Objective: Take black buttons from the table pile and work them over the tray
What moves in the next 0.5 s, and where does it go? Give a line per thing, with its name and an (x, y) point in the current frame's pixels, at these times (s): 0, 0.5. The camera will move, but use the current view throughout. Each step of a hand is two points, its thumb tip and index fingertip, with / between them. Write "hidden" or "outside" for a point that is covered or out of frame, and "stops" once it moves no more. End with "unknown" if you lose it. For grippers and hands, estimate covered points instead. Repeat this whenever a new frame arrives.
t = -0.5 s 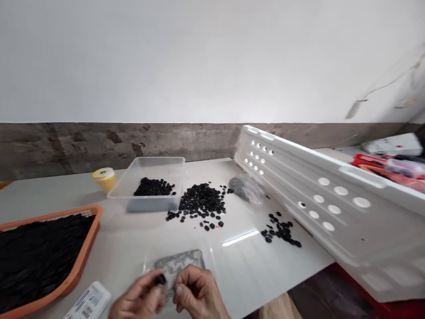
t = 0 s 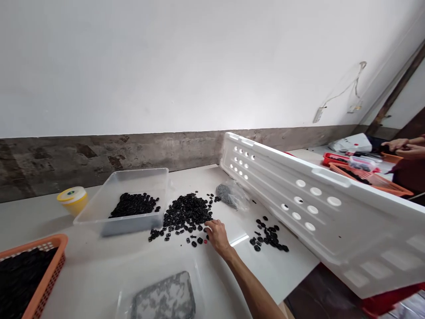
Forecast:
right hand: (204, 227)/(205, 225) (192, 228)/(192, 233)

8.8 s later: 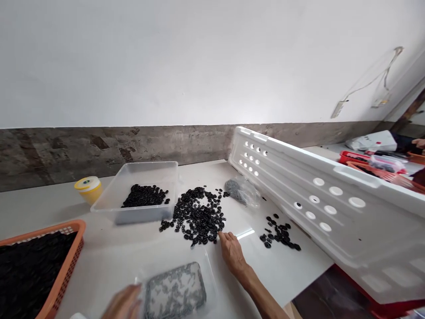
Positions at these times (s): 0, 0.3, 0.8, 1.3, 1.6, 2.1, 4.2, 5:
small black button piece: hidden hidden (195, 223) (202, 252) (210, 284) (196, 300) (193, 312) (194, 299)
right hand: (223, 237)/(218, 240) (202, 228)/(202, 228) (192, 222)/(194, 222) (205, 291)/(202, 297) (213, 285)/(211, 286) (200, 300)/(193, 310) (197, 311)/(190, 311) (200, 297)/(195, 308)

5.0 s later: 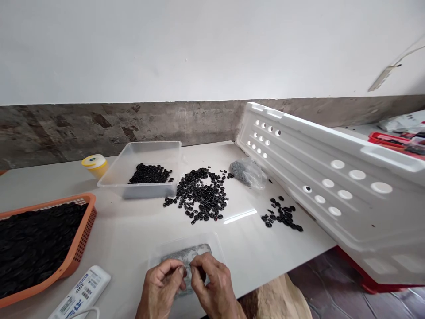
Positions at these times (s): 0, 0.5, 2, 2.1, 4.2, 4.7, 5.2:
right hand: (197, 265)/(192, 274) (196, 266)/(194, 276) (192, 271)/(194, 282) (192, 272)/(192, 283) unknown

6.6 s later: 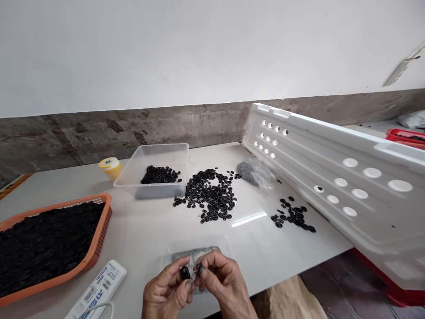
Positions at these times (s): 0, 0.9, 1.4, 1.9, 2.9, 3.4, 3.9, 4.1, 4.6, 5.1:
small black button piece: (199, 268) (196, 270) (195, 271) (195, 271) (195, 281) (195, 282) (197, 288) (197, 288) (196, 288) (198, 292)
round black button cap: (185, 273) (186, 276) (186, 278) (187, 278) (190, 283) (191, 284) (193, 291) (193, 289) (192, 288) (194, 292)
right hand: (202, 268)/(200, 276) (195, 268)/(202, 280) (194, 269)/(200, 281) (194, 271)/(202, 284) (195, 280)/(203, 287) (197, 279)/(204, 291) (199, 280)/(205, 297) (199, 281)/(205, 299) (198, 282)/(203, 300) (208, 288)/(191, 274)

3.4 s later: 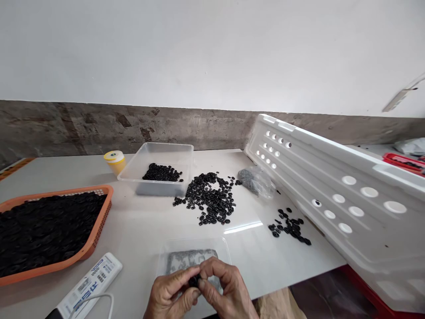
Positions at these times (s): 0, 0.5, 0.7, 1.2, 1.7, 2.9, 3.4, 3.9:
small black button piece: (197, 280) (198, 287) (198, 286) (198, 286) (199, 290) (203, 307) (204, 299) (198, 293)
round black button cap: (193, 282) (194, 288) (194, 287) (194, 286) (196, 289) (202, 308) (203, 300) (196, 293)
right hand: (199, 277)/(205, 289) (201, 279)/(204, 296) (202, 279)/(205, 298) (200, 280)/(203, 299) (211, 286)/(192, 272) outside/(199, 289) (213, 305)/(199, 285) (209, 273)/(193, 276)

